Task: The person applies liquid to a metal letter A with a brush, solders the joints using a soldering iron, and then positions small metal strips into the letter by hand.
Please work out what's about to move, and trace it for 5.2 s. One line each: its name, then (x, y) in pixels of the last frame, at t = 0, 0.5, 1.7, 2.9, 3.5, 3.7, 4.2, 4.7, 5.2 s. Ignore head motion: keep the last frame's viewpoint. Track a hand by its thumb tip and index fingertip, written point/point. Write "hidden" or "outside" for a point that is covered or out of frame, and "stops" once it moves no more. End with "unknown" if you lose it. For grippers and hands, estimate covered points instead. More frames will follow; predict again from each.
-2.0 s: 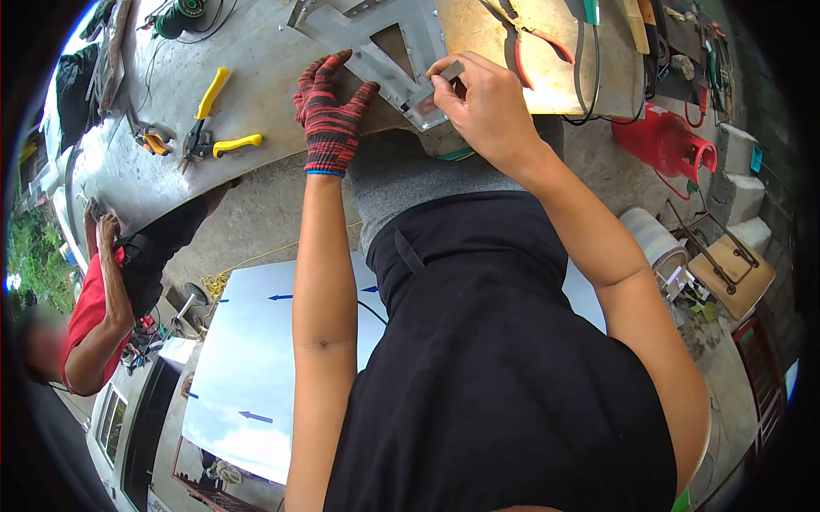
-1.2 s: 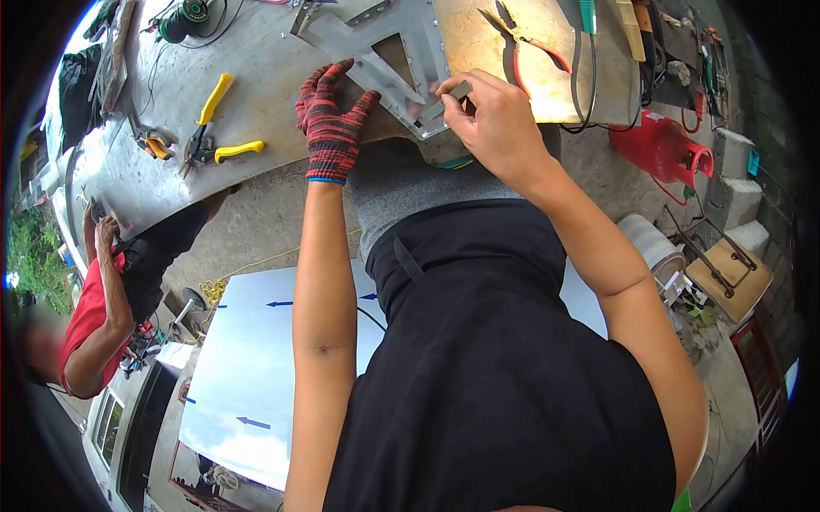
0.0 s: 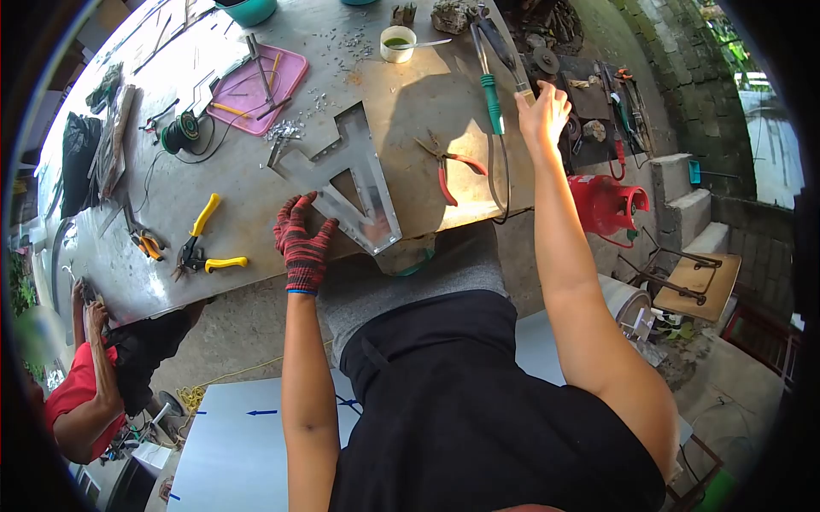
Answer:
large soldering iron with wooden handle: (514, 69) (526, 82) (446, 250) (443, 257) (439, 261) (439, 260) (440, 259) (441, 261) (440, 253)
right hand: (518, 95)/(541, 82) (537, 121)/(552, 108) (503, 258)/(493, 233) (499, 270)/(486, 244) (493, 277)/(490, 256) (494, 277)/(491, 256) (492, 277)/(489, 254) (492, 280)/(487, 257) (491, 271)/(488, 249)

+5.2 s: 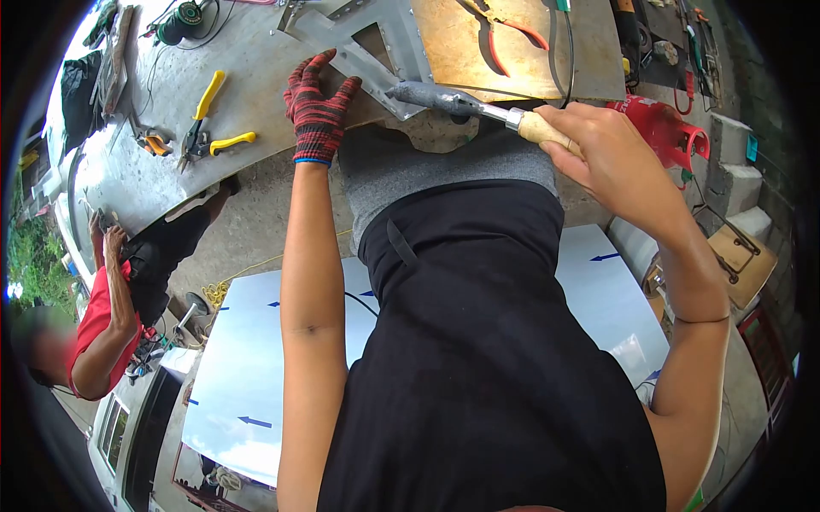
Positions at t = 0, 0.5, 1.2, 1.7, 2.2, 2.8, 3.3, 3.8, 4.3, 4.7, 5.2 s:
large soldering iron with wooden handle: (488, 111) (481, 116) (472, 114) (479, 105) (481, 106) outside outside outside stops
right hand: (552, 149)/(551, 122) (545, 150)/(541, 123) (543, 146)/(541, 118) (548, 137)/(543, 110) (549, 136)/(541, 107) outside outside outside outside outside outside

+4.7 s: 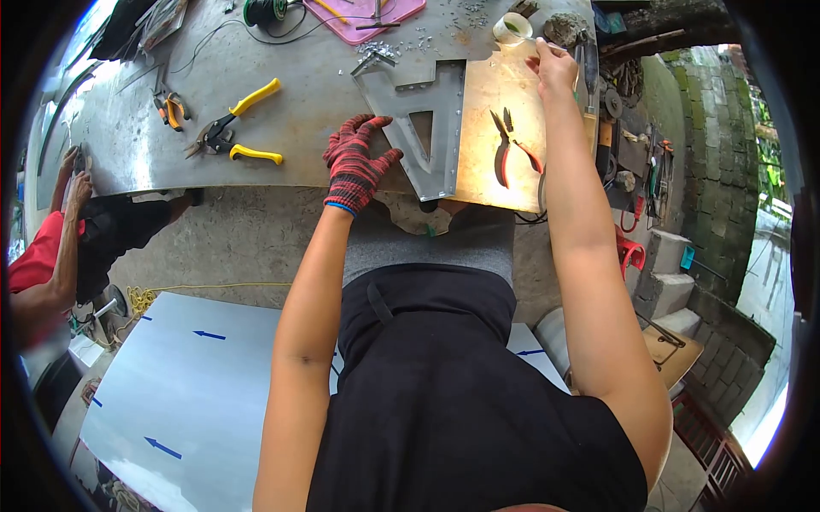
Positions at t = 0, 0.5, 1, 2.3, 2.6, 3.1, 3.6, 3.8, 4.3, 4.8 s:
thin metal strip brush (flux applicator): (528, 40) (525, 37) (522, 34) (454, 134) (434, 144) (454, 159) (447, 157) (447, 156) (458, 147) (469, 139)
right hand: (536, 38)/(540, 43) (537, 32)/(537, 34) (538, 31)/(538, 34) (464, 131)/(461, 127) (439, 144)/(440, 140) (457, 158)/(459, 154) (449, 158)/(453, 154) (450, 155)/(453, 152) (582, 52)/(582, 53) (552, 29)/(556, 33)

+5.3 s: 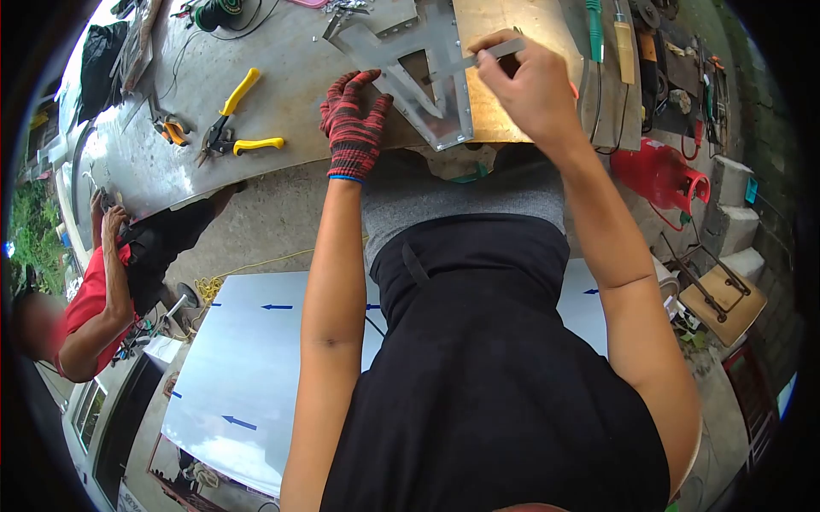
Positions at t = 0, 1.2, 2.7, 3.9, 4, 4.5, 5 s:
thin metal strip brush (flux applicator): (471, 60) (431, 93) outside outside outside hidden hidden
large soldering iron with wooden handle: (619, 8) (619, 8) (619, 8) (643, 18) (612, 49) (516, 133) (511, 138)
right hand: (483, 56)/(481, 51) (441, 90)/(441, 81) outside (660, 81)/(666, 60) (651, 116)/(658, 81) (575, 185)/(566, 140) (568, 185)/(557, 141)

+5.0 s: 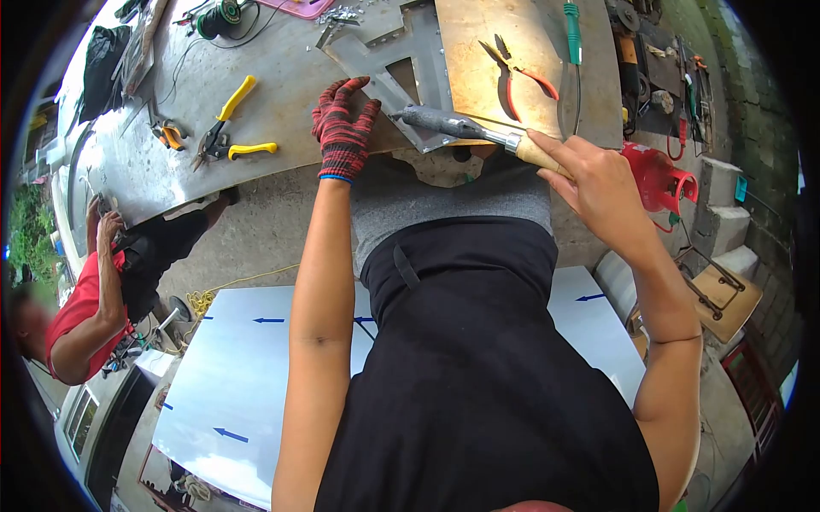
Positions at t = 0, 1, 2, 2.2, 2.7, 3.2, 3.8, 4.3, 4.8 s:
right hand: (549, 175)/(536, 134) (545, 177)/(532, 135) (543, 185)/(532, 145) (544, 180)/(533, 140) (540, 181)/(530, 141) (543, 175)/(534, 135) (543, 164)/(530, 127) (546, 162)/(536, 128) (548, 157)/(541, 128)

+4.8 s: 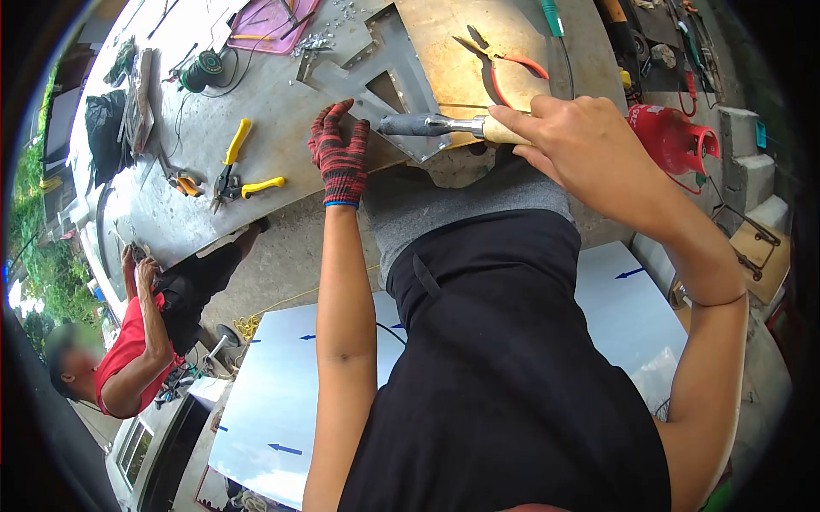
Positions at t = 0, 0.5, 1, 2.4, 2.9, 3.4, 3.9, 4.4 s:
large soldering iron with wooden handle: (460, 125) (468, 121) (478, 115) outside stops
left hand: (364, 127)/(348, 104) (363, 126)/(348, 103) (365, 127)/(349, 105) (368, 123)/(349, 103) (367, 125)/(348, 105) (366, 126)/(348, 103) (357, 123)/(325, 103) (338, 122)/(327, 112)
right hand: (531, 149)/(517, 119) (538, 148)/(521, 109) (545, 143)/(528, 103) (576, 6)/outside (577, 9)/outside (581, 4)/outside (591, 2)/outside (446, 102)/(451, 85)

